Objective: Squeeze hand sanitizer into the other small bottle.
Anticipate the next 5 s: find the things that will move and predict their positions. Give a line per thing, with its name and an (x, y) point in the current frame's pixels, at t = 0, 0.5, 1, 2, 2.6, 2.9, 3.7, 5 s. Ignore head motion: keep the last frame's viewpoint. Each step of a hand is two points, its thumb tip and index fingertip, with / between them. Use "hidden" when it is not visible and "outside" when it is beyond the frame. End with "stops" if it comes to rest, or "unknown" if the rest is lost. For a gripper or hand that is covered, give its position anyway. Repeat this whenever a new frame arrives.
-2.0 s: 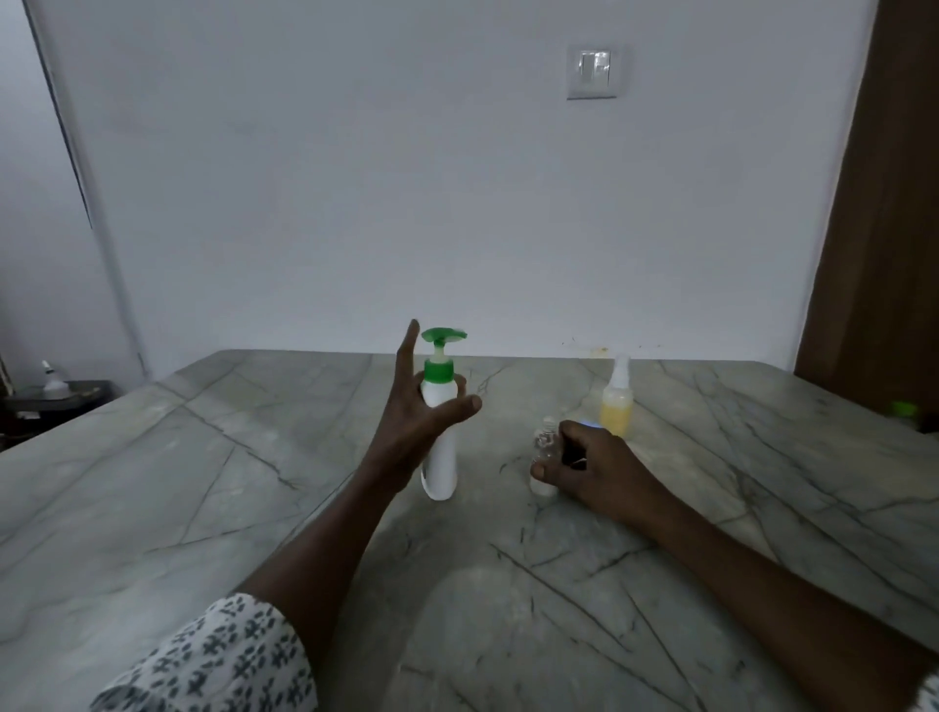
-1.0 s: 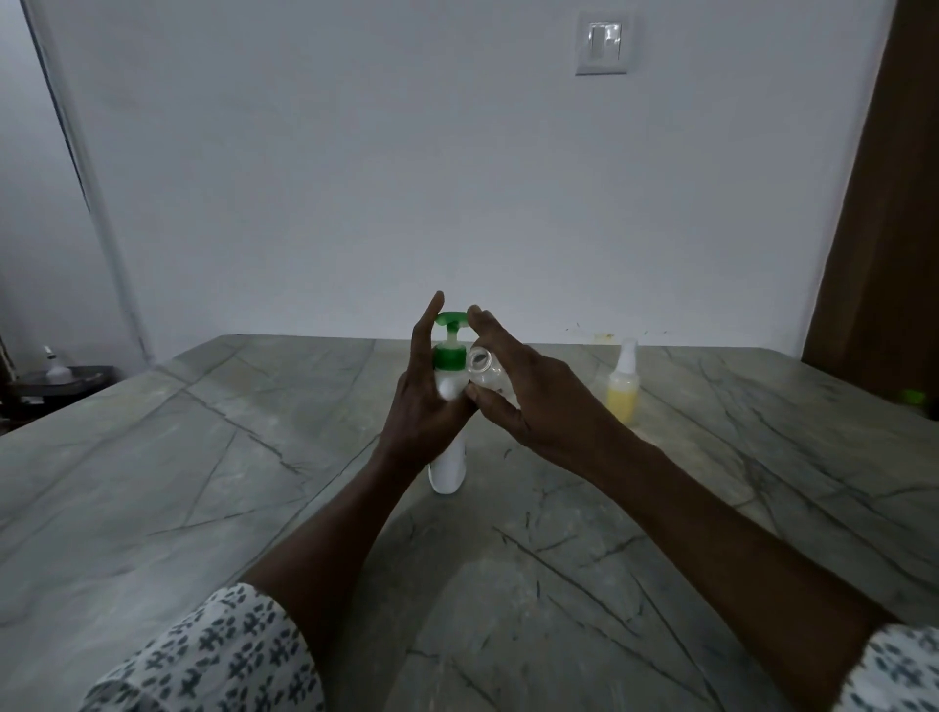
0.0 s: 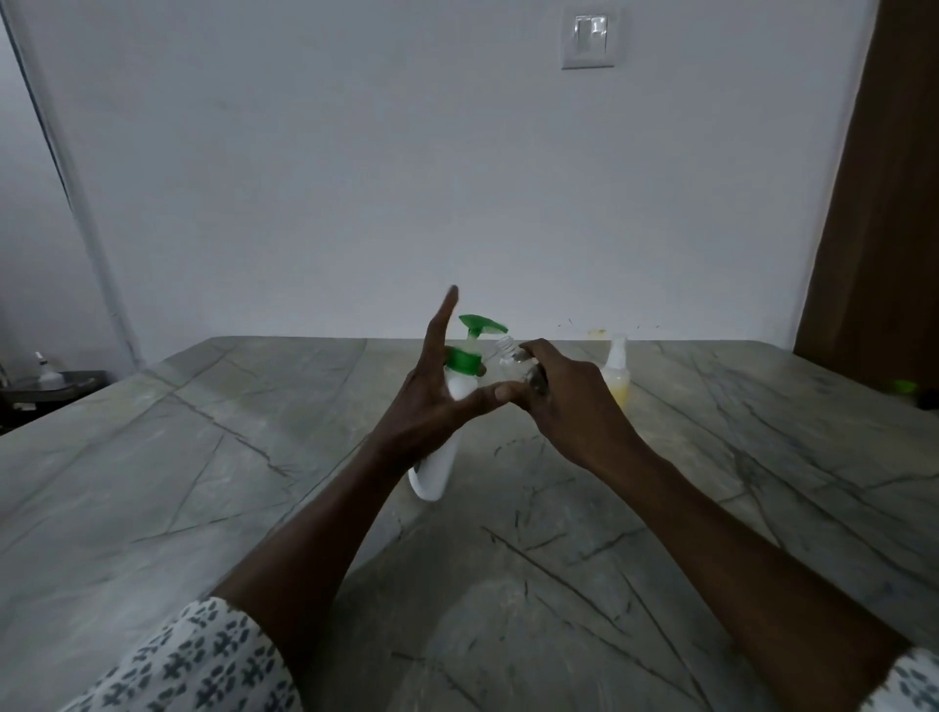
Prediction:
white pump bottle with green top: (446, 418) (432, 412) (433, 413) (441, 433) (426, 432) (431, 433) (432, 424) (438, 435)
small clear open bottle: (519, 370) (500, 423) (501, 391) (529, 369) (509, 351) (522, 353) (531, 345) (526, 375)
left hand: (507, 388)/(462, 295) (445, 336)/(450, 314) (431, 300)/(463, 339) (475, 308)/(493, 373) (492, 324)/(490, 389) (490, 328)/(505, 385) (463, 303)/(487, 365) (481, 309)/(498, 369)
right hand: (499, 379)/(515, 349) (476, 411)/(491, 401) (482, 388)/(495, 372) (508, 366)/(516, 345) (490, 349)/(491, 330) (492, 359)/(490, 344) (494, 338)/(503, 339) (493, 379)/(506, 373)

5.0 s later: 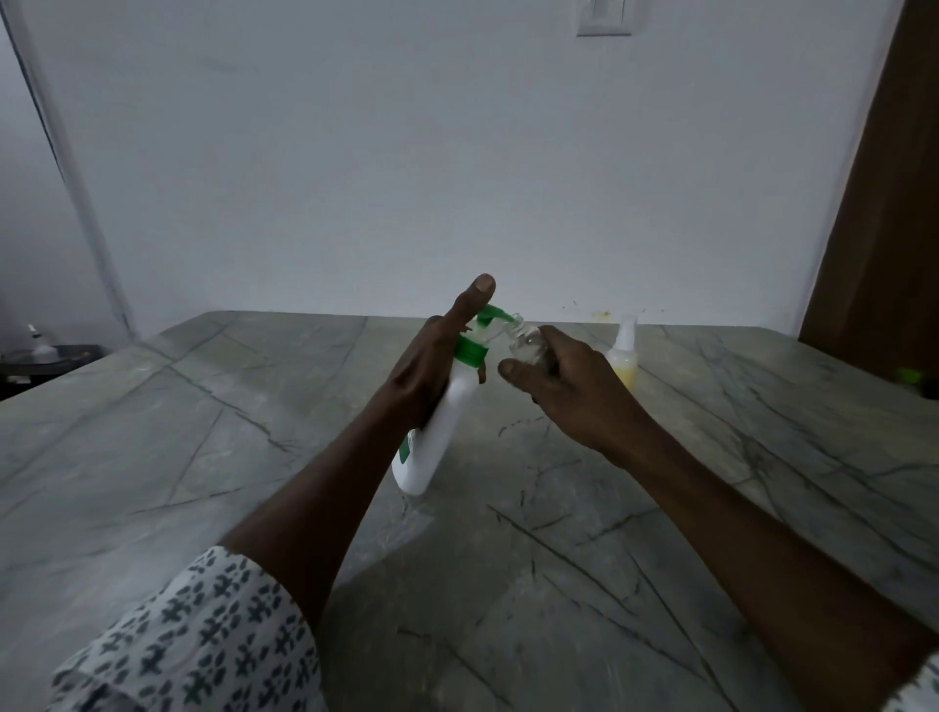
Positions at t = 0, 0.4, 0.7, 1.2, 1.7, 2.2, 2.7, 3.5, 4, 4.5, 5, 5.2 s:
small clear open bottle: (536, 352) (537, 362) (547, 359) (532, 371) (526, 375) (540, 363) stops
left hand: (492, 282)/(508, 344) (485, 309)/(492, 348) (498, 294)/(495, 360) (474, 296)/(483, 339) (468, 306)/(477, 343) (486, 290)/(493, 347) (488, 297)/(499, 351) (485, 304)/(493, 345) (487, 298)/(501, 346) (479, 297)/(493, 354) (473, 302)/(485, 351) (485, 301)/(492, 355)
right hand: (502, 356)/(515, 350) (510, 376)/(528, 374) (514, 367)/(524, 350) (510, 396)/(514, 388) (504, 393)/(510, 380) (521, 366)/(522, 363) (527, 371)/(525, 369) (528, 374)/(531, 379) (528, 373)/(531, 367) (524, 376)/(525, 371) (521, 382)/(524, 365) (526, 375)/(528, 361)

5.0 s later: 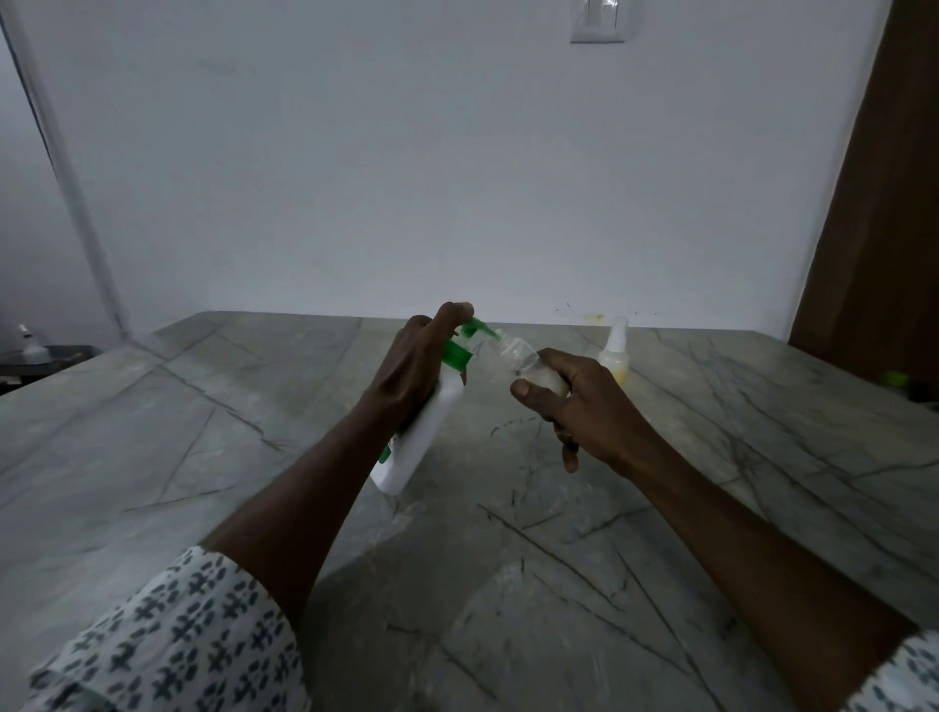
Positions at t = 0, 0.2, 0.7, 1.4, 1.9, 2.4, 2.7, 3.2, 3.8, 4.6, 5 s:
small clear open bottle: (534, 371) (537, 367) (542, 363) (539, 369) (539, 366) (533, 368) (534, 369) (527, 352) (503, 333) (499, 331) (520, 346)
left hand: (466, 303)/(478, 351) (478, 302)/(484, 355) (481, 296)/(491, 345) (479, 310)/(486, 357) (485, 289)/(477, 359) (465, 297)/(481, 344) (471, 304)/(481, 356) (442, 293)/(474, 343) (465, 359)/(434, 273) (446, 368)/(431, 279) (466, 373)/(453, 297)
right hand: (513, 382)/(516, 365) (518, 375)/(520, 362) (521, 372)/(526, 371) (518, 380)/(523, 374) (518, 375)/(523, 364) (511, 377)/(517, 365) (513, 378)/(519, 366) (504, 361)/(510, 352) (484, 346)/(496, 342) (479, 343)/(488, 328) (497, 356)/(506, 338)

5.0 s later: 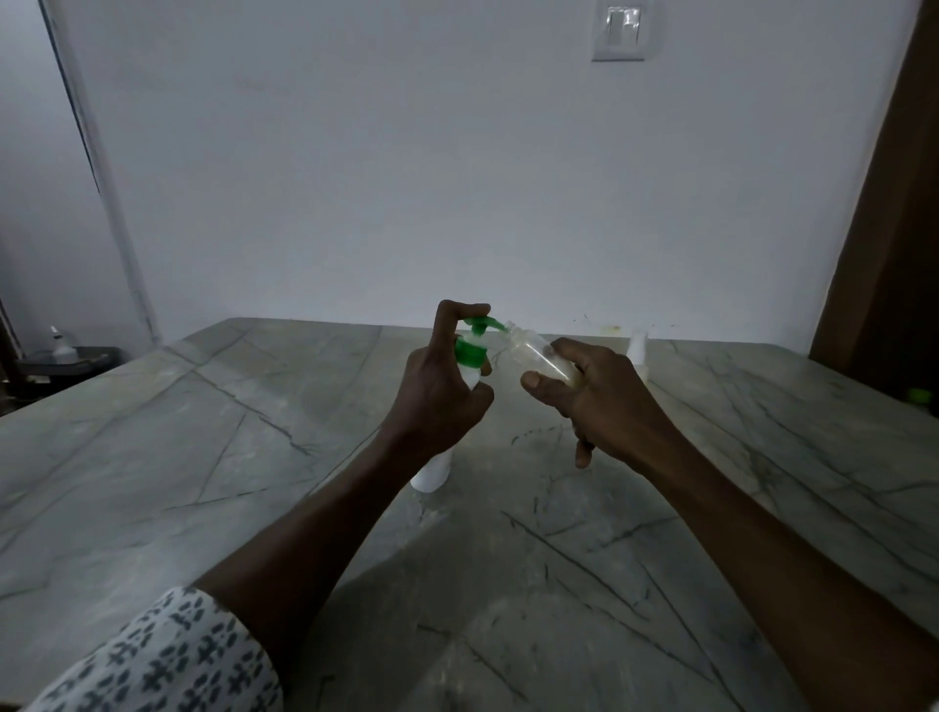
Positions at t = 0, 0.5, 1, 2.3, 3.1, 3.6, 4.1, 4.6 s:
right hand: (523, 369)/(530, 351) (519, 369)/(527, 355) (516, 368)/(526, 356) (514, 384)/(533, 380) stops

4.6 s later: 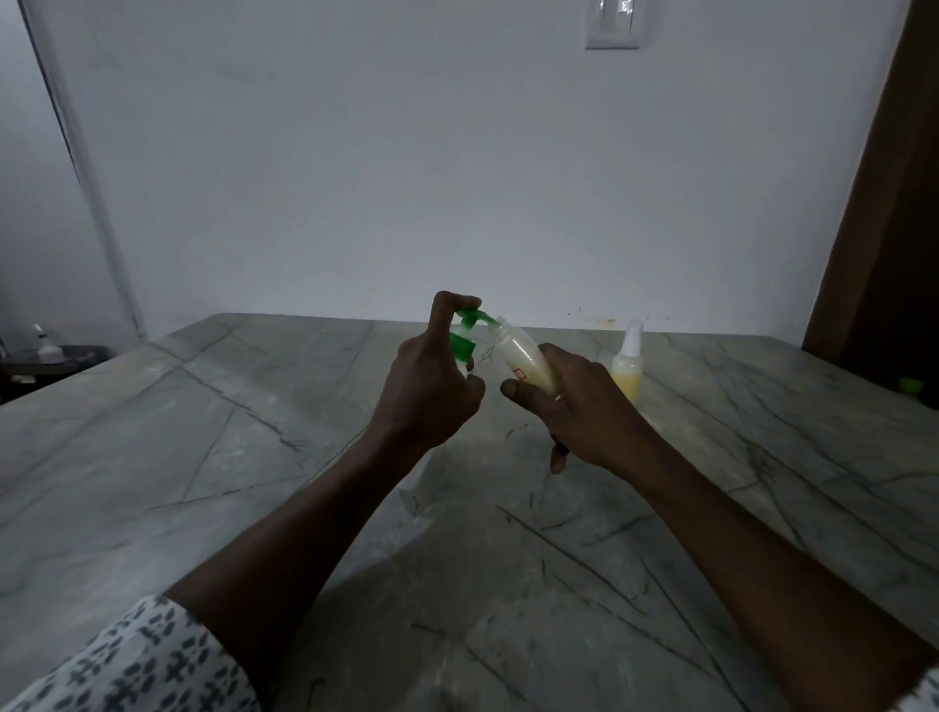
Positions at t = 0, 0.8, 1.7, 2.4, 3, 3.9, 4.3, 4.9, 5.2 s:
right hand: (504, 378)/(523, 368) (505, 377)/(525, 369) (505, 376)/(524, 367) (505, 379)/(524, 369) (505, 378)/(524, 369) (498, 388)/(514, 373) (503, 379)/(522, 373) (499, 383)/(504, 378) (493, 385)/(483, 386)

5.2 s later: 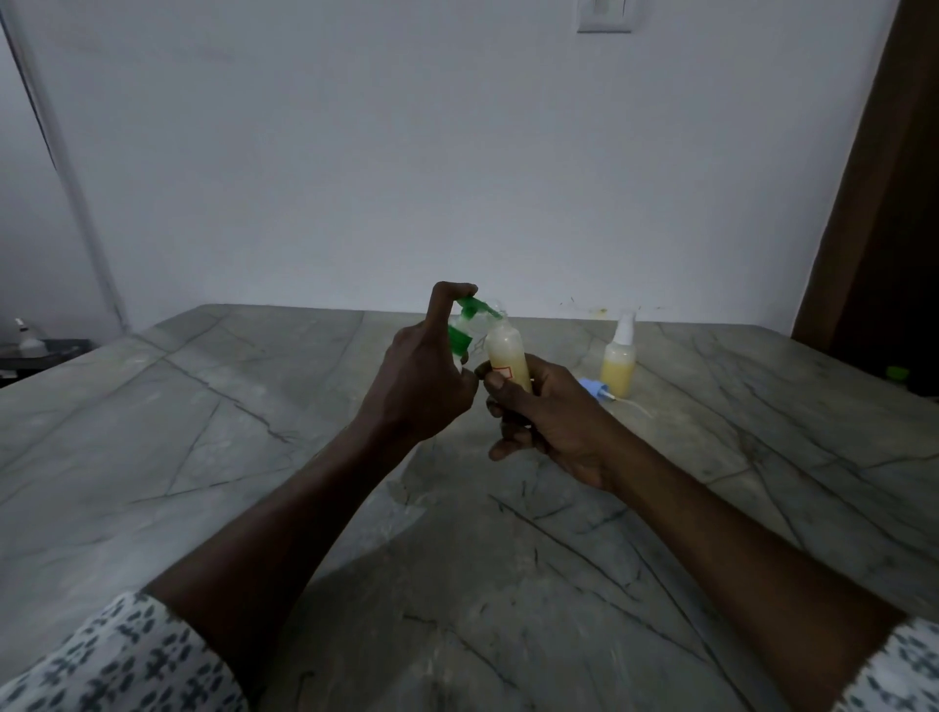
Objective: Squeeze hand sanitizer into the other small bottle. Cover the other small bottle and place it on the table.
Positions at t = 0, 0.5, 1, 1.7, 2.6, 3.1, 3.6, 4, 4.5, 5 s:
white pump bottle with green top: (427, 398) (426, 398) (423, 398) (426, 394) (412, 369) stops
small clear open bottle: (509, 364) (531, 347) (527, 354) (506, 356) (538, 374) (526, 390) (520, 392) (508, 399) stops
blue spray cap with tube: (593, 389) (593, 389) (593, 389) (593, 389) (593, 389) (593, 389) (593, 389) (593, 389) (582, 379) (572, 369)
left hand: (471, 373)/(467, 287) (467, 370)/(466, 288) (469, 366)/(465, 301) (465, 370)/(448, 270) (472, 358)/(380, 289) (427, 328)/(348, 282) (519, 377)/(501, 363) (525, 403)/(500, 402) (526, 404)/(495, 402) (527, 402)/(500, 391)
right hand: (484, 373)/(475, 374) (510, 360)/(522, 338) (506, 368)/(519, 340) (482, 367)/(483, 355) (508, 388)/(519, 373) (509, 407)/(521, 386) (502, 410)/(511, 394) (527, 428)/(515, 399) (587, 385)/(583, 384) (575, 367)/(578, 368)

